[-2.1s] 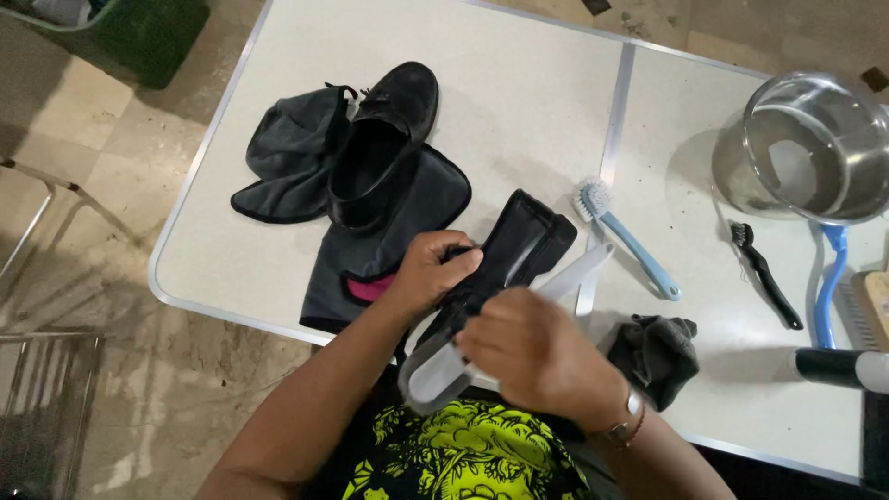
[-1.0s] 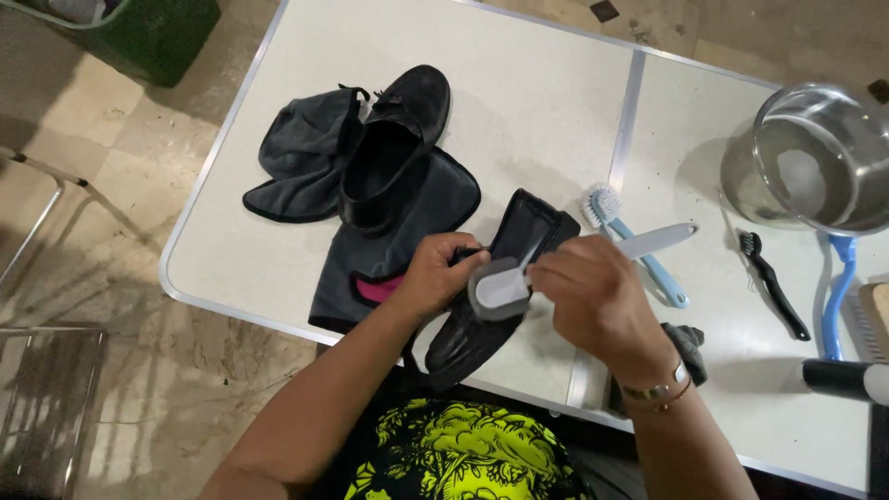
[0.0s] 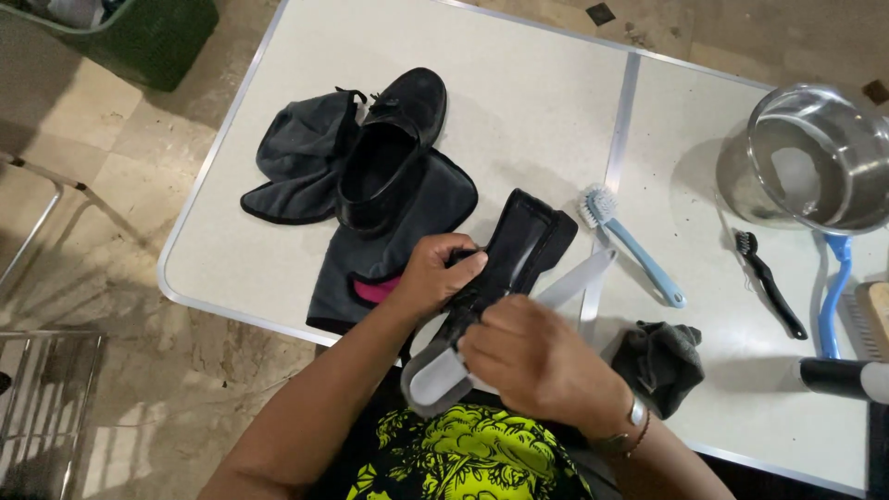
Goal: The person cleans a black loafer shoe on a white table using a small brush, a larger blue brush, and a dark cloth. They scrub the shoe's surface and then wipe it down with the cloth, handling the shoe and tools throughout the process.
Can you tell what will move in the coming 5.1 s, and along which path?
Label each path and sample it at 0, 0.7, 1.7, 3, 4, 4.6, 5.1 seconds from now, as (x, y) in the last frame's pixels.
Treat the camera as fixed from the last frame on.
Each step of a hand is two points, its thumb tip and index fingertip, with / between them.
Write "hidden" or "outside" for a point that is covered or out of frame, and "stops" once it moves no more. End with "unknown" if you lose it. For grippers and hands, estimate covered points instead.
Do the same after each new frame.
gray long-handled brush: (506, 329) (510, 321) (531, 299) (602, 242) (626, 238) (625, 229) (616, 237)
right hand: (492, 364)/(465, 367) (458, 337)/(479, 352) (510, 324)/(479, 329) (581, 256)/(550, 259) (590, 228)/(579, 239) (584, 210)/(579, 222) (577, 227)/(569, 244)

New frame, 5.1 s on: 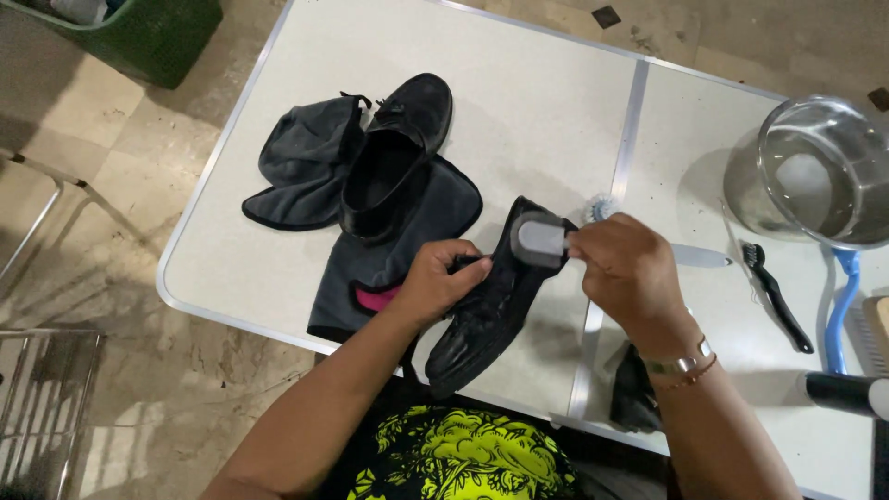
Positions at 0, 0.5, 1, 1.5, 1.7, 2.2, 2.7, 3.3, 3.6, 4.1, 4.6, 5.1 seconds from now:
black tassel loafer: (497, 294) (496, 293) (495, 295) (497, 292) (499, 290) (500, 295) (500, 296) (501, 287) (501, 289) (503, 286) (502, 294) (515, 306)
gray long-handled brush: (621, 249) (636, 242) (602, 281) (570, 307) (562, 304) (596, 271) (596, 275) (517, 331) (565, 297) (571, 305) (594, 313) (643, 349)
left hand: (491, 259)/(479, 272) (489, 261)/(480, 275) (488, 261)/(480, 274) (491, 262)/(481, 274) (489, 263)/(479, 273) (490, 258)/(481, 269) (489, 261)/(480, 275) (489, 261)/(479, 271) (491, 260)/(481, 269) (490, 260)/(478, 270) (490, 260)/(479, 274) (486, 303)/(487, 284)
right hand: (582, 237)/(573, 255) (591, 227)/(586, 243) (559, 265)/(548, 283) (532, 299)/(517, 315) (531, 313)/(512, 323) (578, 278)/(547, 294) (578, 279)/(548, 292) (498, 360)/(470, 364) (533, 319)/(505, 328) (539, 323)/(517, 335) (550, 306)/(551, 318) (608, 333)/(604, 329)

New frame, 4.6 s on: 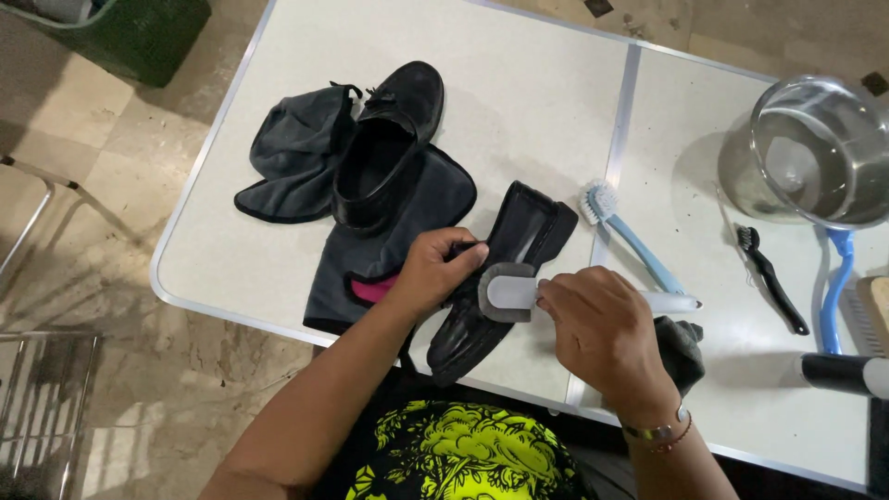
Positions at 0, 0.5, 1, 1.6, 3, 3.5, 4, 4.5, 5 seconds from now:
black tassel loafer: (499, 282) (512, 292) (505, 297) (489, 310) (507, 299) (510, 302) (510, 303) (520, 282) (521, 290)
gray long-handled brush: (590, 297) (640, 331) (671, 365) (670, 359) (673, 293) (681, 284) (672, 264) (612, 340) (584, 380)
left hand: (486, 249)/(475, 263) (482, 290)/(483, 272) (526, 341)/(511, 292) (477, 347)/(456, 330) (479, 339)/(504, 319) (481, 349)/(522, 331) (479, 349)/(519, 331) (463, 260)/(505, 294) (463, 261)/(548, 314)
right hand: (546, 291)/(547, 303) (605, 317)/(601, 312) (624, 347)/(646, 344) (626, 337)/(646, 342) (650, 272)/(649, 244) (609, 250)/(641, 307) (648, 240)/(600, 227) (545, 333)/(560, 342) (502, 383)/(495, 372)

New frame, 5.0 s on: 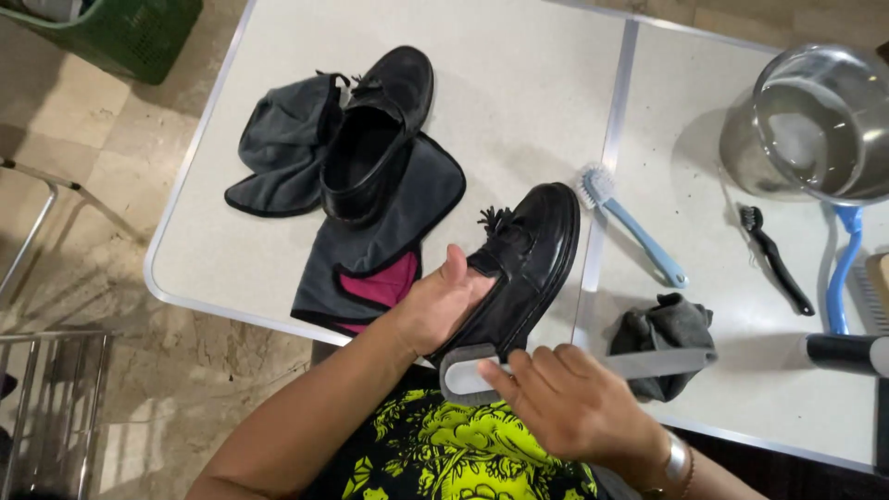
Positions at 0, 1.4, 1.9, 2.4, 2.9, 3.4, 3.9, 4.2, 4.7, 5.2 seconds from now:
black tassel loafer: (514, 278) (494, 264) (488, 273) (474, 281) (469, 282) (473, 254) (479, 251) (480, 249) (491, 261) (500, 273)
gray long-handled brush: (578, 367) (574, 374) (639, 346) (654, 321) (659, 340) (658, 340) stops
left hand: (454, 250)/(542, 301) (471, 254)/(524, 264) (504, 324)/(483, 312) (465, 356)/(483, 315) (455, 379)/(420, 377) (493, 362)/(486, 345) (516, 349)/(489, 352) (528, 347)/(503, 344) (515, 347)/(495, 330) (531, 329)/(528, 335)
right hand: (495, 372)/(487, 361) (504, 393)/(494, 379) (625, 326)/(624, 282) (650, 320)/(646, 281) (654, 321)/(645, 293) (654, 318)/(651, 287) (649, 317)/(647, 284) (648, 315)/(644, 281) (648, 316)/(644, 287) (650, 317)/(639, 290)

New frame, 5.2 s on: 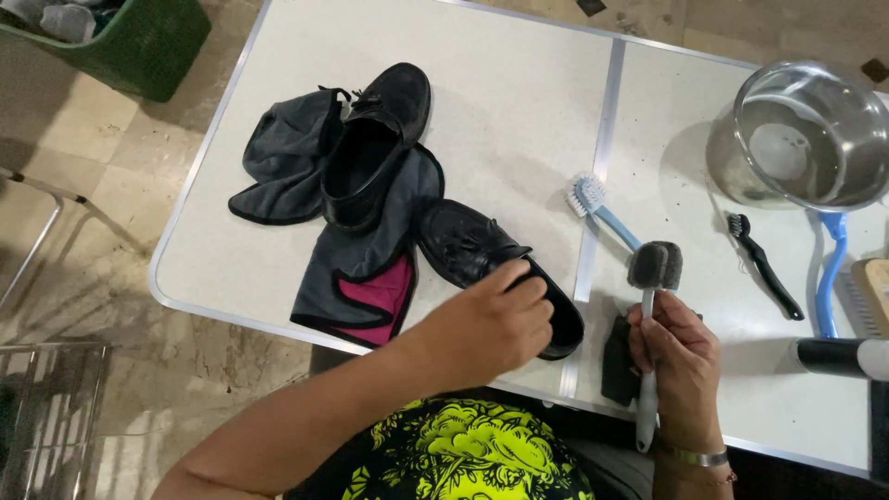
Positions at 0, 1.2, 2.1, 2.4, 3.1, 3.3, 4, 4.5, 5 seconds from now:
black tassel loafer: (500, 275) (503, 291) (494, 300) (492, 303) (504, 295) (506, 291) (508, 285) (491, 302) (462, 278)
gray long-handled brush: (649, 343) (652, 344) (644, 272) (642, 276) (654, 252) (604, 332) (586, 346) (616, 300) (635, 327)
left hand: (531, 329)/(527, 335) (505, 265)/(513, 253) (499, 254)/(526, 237) (495, 254)/(522, 236) (498, 243)/(524, 230) (499, 245)/(525, 222) (503, 242)/(519, 208) (512, 260)/(518, 198) (461, 341)/(458, 292)
right hand: (646, 318)/(635, 292) (655, 314)/(645, 293) (636, 277)/(578, 234) (633, 283)/(570, 237) (647, 259)/(590, 219) (597, 342)/(529, 308) (553, 340)/(518, 344) (578, 295)/(578, 262) (628, 322)/(621, 290)

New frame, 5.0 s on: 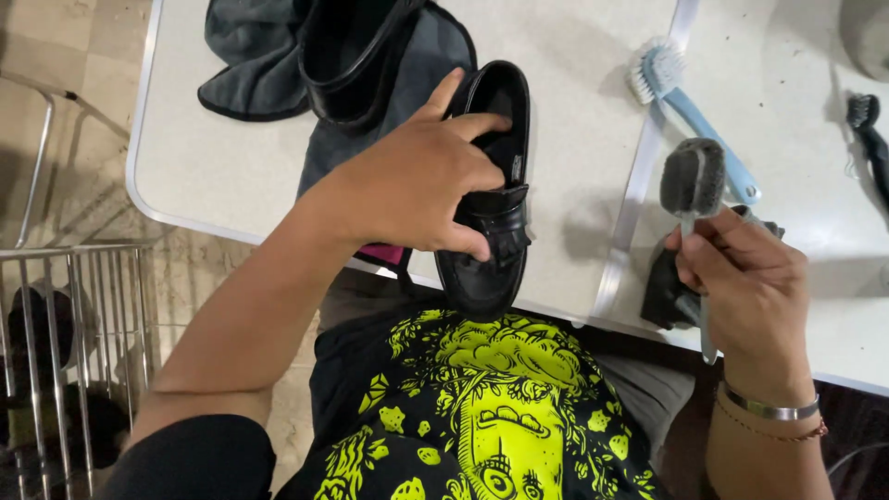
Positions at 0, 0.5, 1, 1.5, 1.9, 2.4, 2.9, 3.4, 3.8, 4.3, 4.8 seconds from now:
black tassel loafer: (486, 187) (509, 159) (512, 158) (508, 163) (508, 165) (506, 161) (507, 167) (520, 172) (534, 168) (537, 168) (542, 179)
gray long-handled brush: (697, 247) (691, 248) (670, 277) (618, 303) (651, 294) (615, 315) (638, 277) (711, 229) (661, 247) (687, 263) (816, 230)
left hand: (484, 263)/(481, 204) (490, 234)/(567, 184) (531, 194)/(525, 181) (542, 170)/(534, 147) (540, 173)/(535, 148) (540, 170)/(528, 150) (542, 174)/(530, 157) (558, 164)/(559, 153) (572, 155)/(564, 154) (570, 158)/(563, 153) (569, 194)/(557, 185)
right hand: (689, 240)/(687, 200) (683, 238)/(683, 199) (643, 261)/(653, 221) (574, 280)/(539, 270) (600, 277)/(604, 283) (586, 298)/(554, 293) (583, 277)/(562, 261) (673, 191)/(649, 193) (627, 221)/(579, 217) (658, 238)/(614, 238) (810, 225)/(815, 161)

